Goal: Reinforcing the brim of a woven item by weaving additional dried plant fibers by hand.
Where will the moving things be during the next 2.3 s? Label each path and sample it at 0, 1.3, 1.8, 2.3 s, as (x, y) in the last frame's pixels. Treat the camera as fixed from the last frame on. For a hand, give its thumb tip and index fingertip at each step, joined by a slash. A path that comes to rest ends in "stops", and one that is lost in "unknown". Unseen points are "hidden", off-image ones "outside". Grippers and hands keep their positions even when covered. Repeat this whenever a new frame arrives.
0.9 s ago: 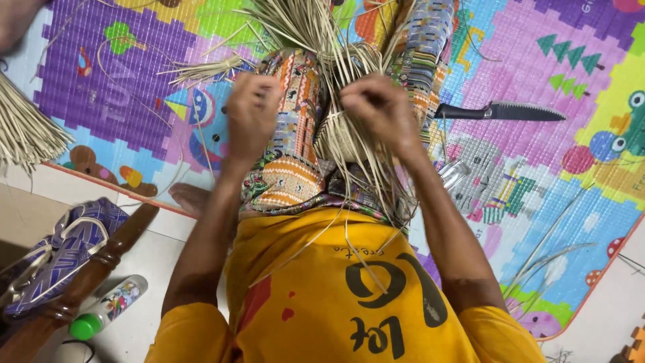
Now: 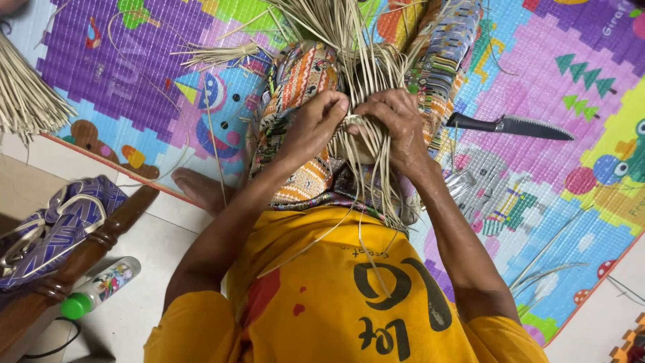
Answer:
left hand: (342, 108)/(344, 111) (349, 118)/(350, 102) stops
right hand: (351, 130)/(358, 114) (357, 109)/(358, 107) (361, 127)/(364, 129) (349, 135)/(360, 137)

